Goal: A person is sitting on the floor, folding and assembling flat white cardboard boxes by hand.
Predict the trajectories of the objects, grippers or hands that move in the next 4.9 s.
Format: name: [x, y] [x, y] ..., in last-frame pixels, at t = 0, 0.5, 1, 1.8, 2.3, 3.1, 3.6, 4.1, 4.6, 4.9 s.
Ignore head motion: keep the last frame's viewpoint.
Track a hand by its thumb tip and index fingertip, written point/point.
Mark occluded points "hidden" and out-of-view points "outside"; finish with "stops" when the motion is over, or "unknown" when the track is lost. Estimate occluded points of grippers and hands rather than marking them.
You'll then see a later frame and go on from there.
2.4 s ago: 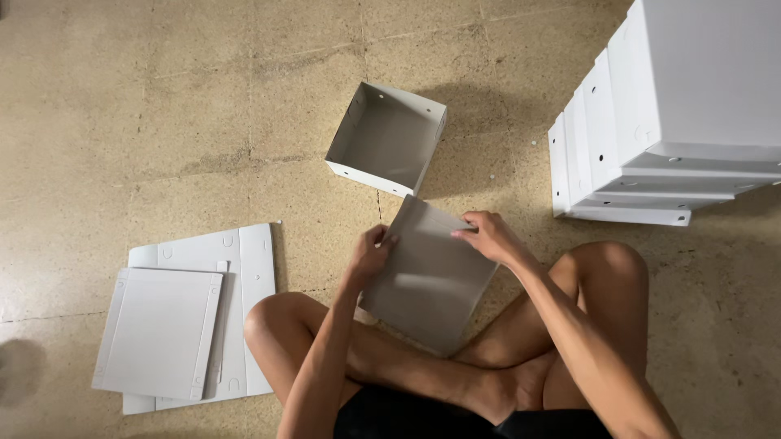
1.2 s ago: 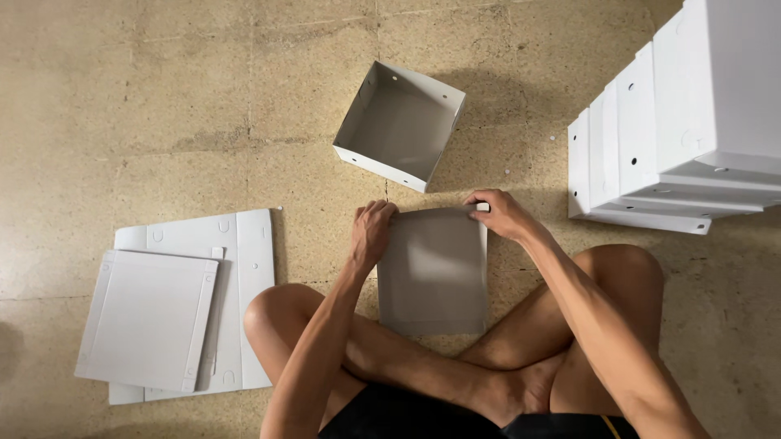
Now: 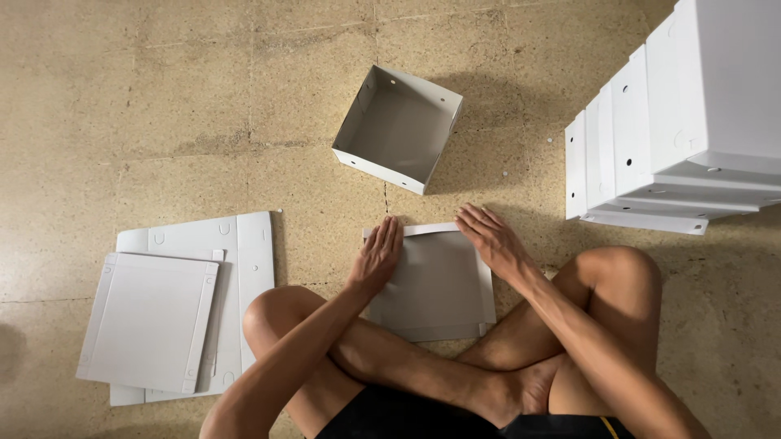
shallow white cardboard box lid with grey inside: [430, 280] [431, 282] [430, 283] [432, 273] [429, 268] [429, 264] [427, 268] [426, 272] [432, 268] [433, 269]
left hand: [393, 247]/[401, 227] [429, 259]/[429, 231] [367, 233]/[369, 232] [394, 243]/[381, 217] [410, 248]/[394, 209] [420, 242]/[401, 207] [377, 268]/[375, 260] [371, 240]/[364, 221] [378, 229]/[378, 208] [377, 235]/[376, 215]
right hand: [472, 234]/[457, 218] [439, 247]/[439, 223] [472, 232]/[471, 217] [458, 218]/[466, 211] [442, 226]/[458, 205] [437, 229]/[457, 200] [473, 250]/[480, 242] [481, 258]/[483, 254] [476, 222]/[485, 205] [478, 224]/[475, 202]

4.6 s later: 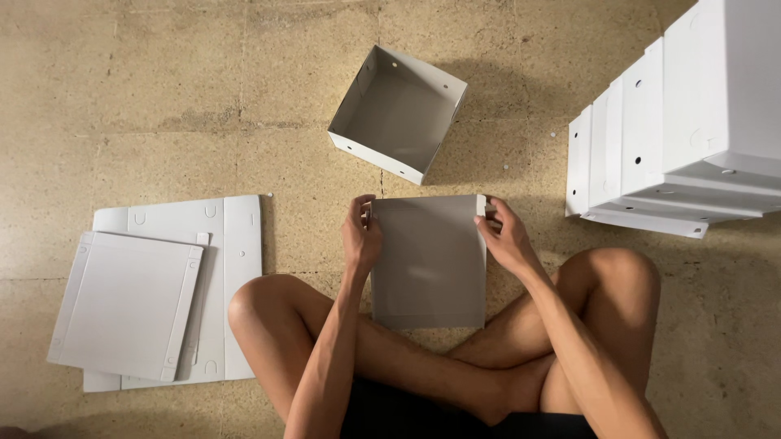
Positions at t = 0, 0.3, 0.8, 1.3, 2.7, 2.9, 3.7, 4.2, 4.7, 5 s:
shallow white cardboard box lid with grey inside: [428, 261] [429, 263] [423, 265] [415, 273] stops
left hand: [373, 218]/[375, 196] [372, 225]/[373, 204] [425, 210]/[434, 193] [447, 205]/[453, 207] [444, 219]/[444, 218] [441, 218]/[442, 216] [441, 220]/[442, 220] [439, 215]/[440, 215] [444, 220]/[444, 218] [443, 221]/[447, 217]
right hand: [476, 216]/[486, 198] [478, 218]/[476, 195] [471, 220]/[471, 198] [462, 221]/[464, 213] [446, 212]/[446, 216] [446, 210]/[445, 214] [444, 211]/[444, 213] [444, 209]/[441, 210] [443, 211]/[444, 212] [446, 214]/[443, 216]

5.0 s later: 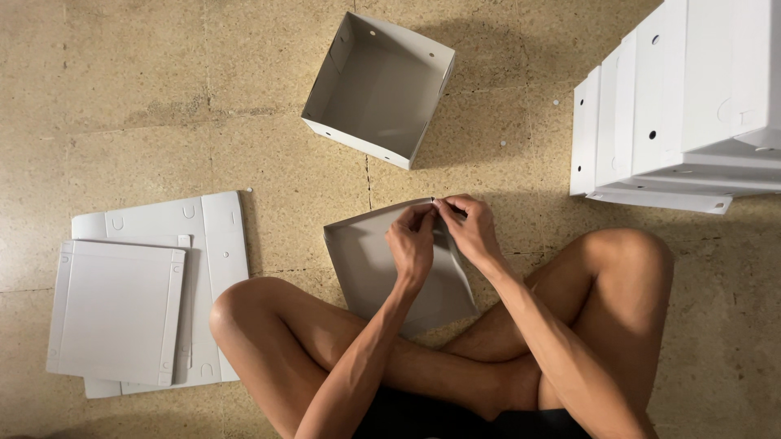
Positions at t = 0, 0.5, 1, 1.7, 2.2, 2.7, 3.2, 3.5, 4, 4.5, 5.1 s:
shallow white cardboard box lid with grey inside: [400, 266] [397, 265] [397, 266] [420, 258] [418, 257] [419, 260] [424, 257] [425, 255] [426, 260] [427, 261] [391, 257]
left hand: [434, 211]/[438, 206] [423, 219]/[435, 202] [423, 221]/[435, 202] [362, 222]/[356, 202] [355, 208]/[358, 200] [358, 199]/[359, 202] [363, 208]/[365, 204] [362, 208]/[363, 203] [362, 209]/[365, 204] [365, 208]/[366, 203] [360, 186]/[364, 177]
right hand: [437, 204]/[434, 205] [440, 223]/[431, 203] [435, 219]/[429, 202] [458, 204]/[461, 207] [475, 209]/[477, 215] [475, 211]/[476, 214] [472, 202]/[473, 199] [473, 201]/[472, 191] [446, 213]/[432, 199] [399, 235]/[393, 204] [436, 210]/[436, 180]

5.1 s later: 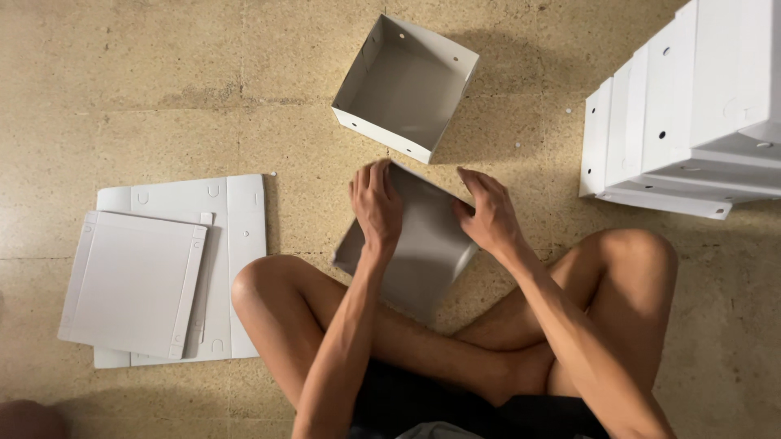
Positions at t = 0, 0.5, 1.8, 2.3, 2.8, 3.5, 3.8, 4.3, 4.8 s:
shallow white cardboard box lid with grey inside: [409, 240] [408, 253] [401, 222] [402, 217] [396, 214] [395, 209] stops
left hand: [385, 170]/[389, 163] [463, 209]/[471, 204] [471, 267]/[464, 244] [470, 254]/[465, 243] [461, 251]/[459, 255] [456, 247]/[456, 252] stops
right hand: [454, 199]/[456, 170] [470, 215]/[465, 202] [465, 252]/[472, 258] [464, 238]/[464, 246] [457, 241]/[457, 250] [461, 241]/[456, 246] [460, 242]/[455, 246] [454, 246]/[460, 249] [457, 244]/[460, 241]

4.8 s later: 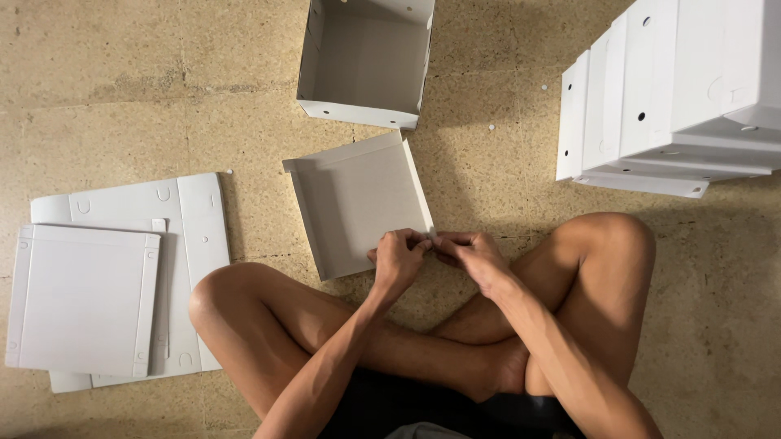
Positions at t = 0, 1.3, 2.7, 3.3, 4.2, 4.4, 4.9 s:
shallow white cardboard box lid with grey inside: [360, 204] [359, 206] [351, 211] [360, 206] [396, 201] stops
left hand: [430, 243]/[427, 244] [425, 246]/[426, 242] [418, 242]/[420, 238] [421, 245]/[427, 229] [446, 241]/[447, 237] [447, 239]/[447, 238] [448, 269]/[450, 238]
right hand: [431, 240]/[434, 236] [426, 239]/[428, 239] [426, 241]/[429, 243] [435, 224]/[432, 236] [469, 244]/[468, 252] [470, 254]/[474, 258] [464, 243]/[474, 255]

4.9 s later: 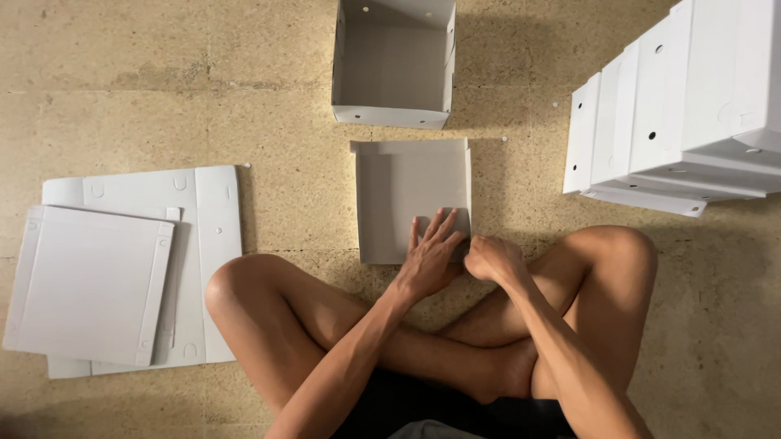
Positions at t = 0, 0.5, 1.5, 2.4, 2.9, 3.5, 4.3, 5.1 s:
shallow white cardboard box lid with grey inside: [412, 201] [414, 197] [398, 196] [371, 225] [369, 222] [370, 222] [379, 243] [390, 231]
left hand: [460, 270]/[462, 241] [448, 247]/[456, 234] [418, 263]/[426, 254] [438, 218]/[439, 218] [448, 221]/[438, 214] [444, 218]/[445, 218] [440, 208]/[438, 212] [449, 187]/[446, 186]
right hand: [471, 248]/[480, 260] [465, 254]/[477, 255] [472, 160]/[477, 148] [454, 209]/[447, 203] [457, 214]/[448, 209] [454, 219]/[451, 201] [465, 219]/[444, 202] [448, 196]/[448, 180]

